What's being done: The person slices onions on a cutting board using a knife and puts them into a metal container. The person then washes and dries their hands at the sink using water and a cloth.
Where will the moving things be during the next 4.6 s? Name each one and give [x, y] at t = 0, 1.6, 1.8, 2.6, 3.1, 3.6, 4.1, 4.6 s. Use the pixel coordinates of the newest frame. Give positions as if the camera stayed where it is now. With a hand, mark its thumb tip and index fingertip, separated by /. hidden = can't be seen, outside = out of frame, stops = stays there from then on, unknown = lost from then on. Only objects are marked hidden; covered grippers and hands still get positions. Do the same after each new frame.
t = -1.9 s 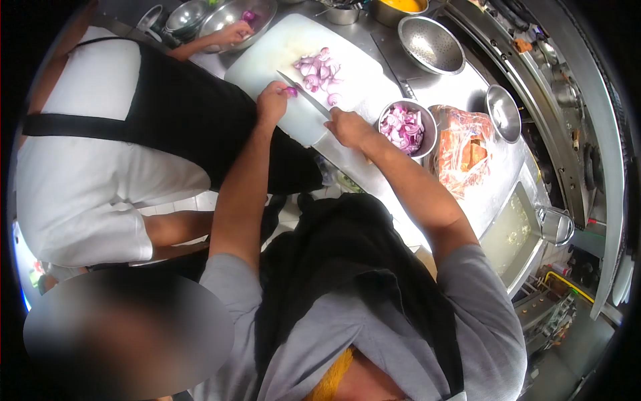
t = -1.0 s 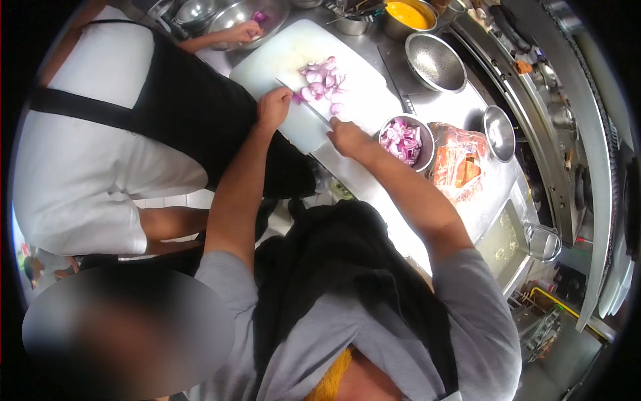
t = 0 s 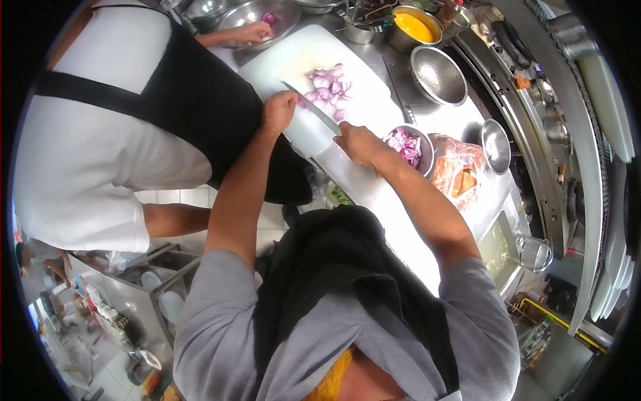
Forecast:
chef's knife with orange handle: [327, 121] [366, 122] [344, 136] [353, 83] [272, 140] stops
left hand: [293, 97]/[295, 94] [296, 102]/[298, 96] [285, 145]/[286, 141] [269, 204]/[269, 203] [257, 243]/[259, 244] [280, 215]/[281, 214] [244, 256]/[245, 260] [240, 229]/[243, 229]
right hand: [336, 137]/[345, 135] [375, 155]/[389, 135] [346, 156]/[355, 140] [335, 115]/[348, 102] [355, 150]/[364, 139] [380, 60]/[381, 60] [324, 86]/[325, 74] [322, 57]/[333, 57]

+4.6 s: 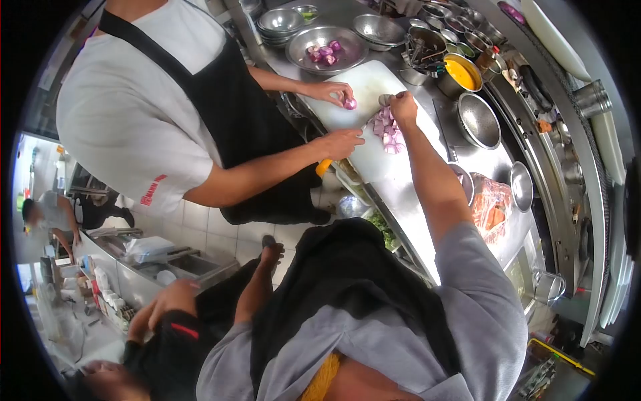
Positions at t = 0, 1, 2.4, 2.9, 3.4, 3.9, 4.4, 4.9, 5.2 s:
left hand: [282, 243]/[284, 244] [326, 261]/[325, 260] [331, 327]/[334, 322] [315, 322]/[315, 319] [305, 334]/[304, 330] [320, 331]/[317, 326] [345, 324]/[343, 323] [357, 326]/[353, 323] [345, 330]/[341, 323]
right hand: [391, 94]/[399, 96] [504, 246]/[508, 243] [603, 325]/[605, 325] unknown

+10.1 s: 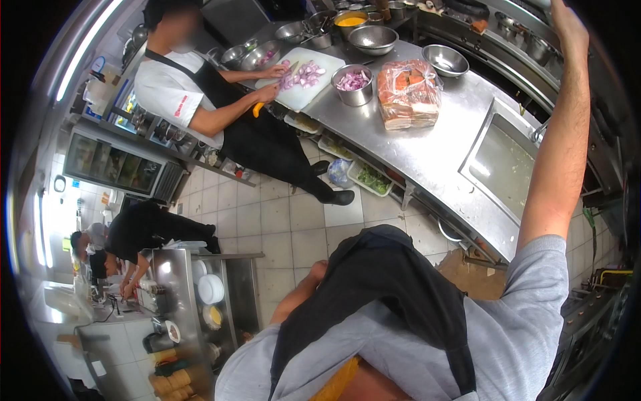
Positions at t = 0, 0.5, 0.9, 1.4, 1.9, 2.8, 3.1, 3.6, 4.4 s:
left hand: [335, 262]/[331, 263] [335, 262]/[331, 264] [335, 262]/[331, 266] [335, 263]/[330, 264] [334, 262]/[330, 262] [317, 275]/[317, 275] [316, 275]/[316, 274] [316, 276]/[316, 274] [315, 270]/[316, 268]

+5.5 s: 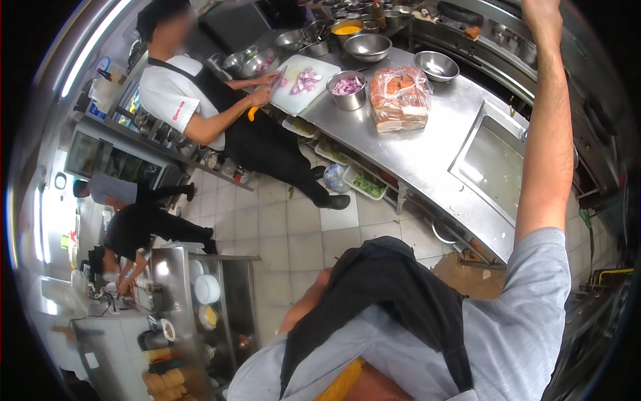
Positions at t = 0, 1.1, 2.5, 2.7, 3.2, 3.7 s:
left hand: [337, 270]/[335, 270] [345, 293]/[343, 288] stops

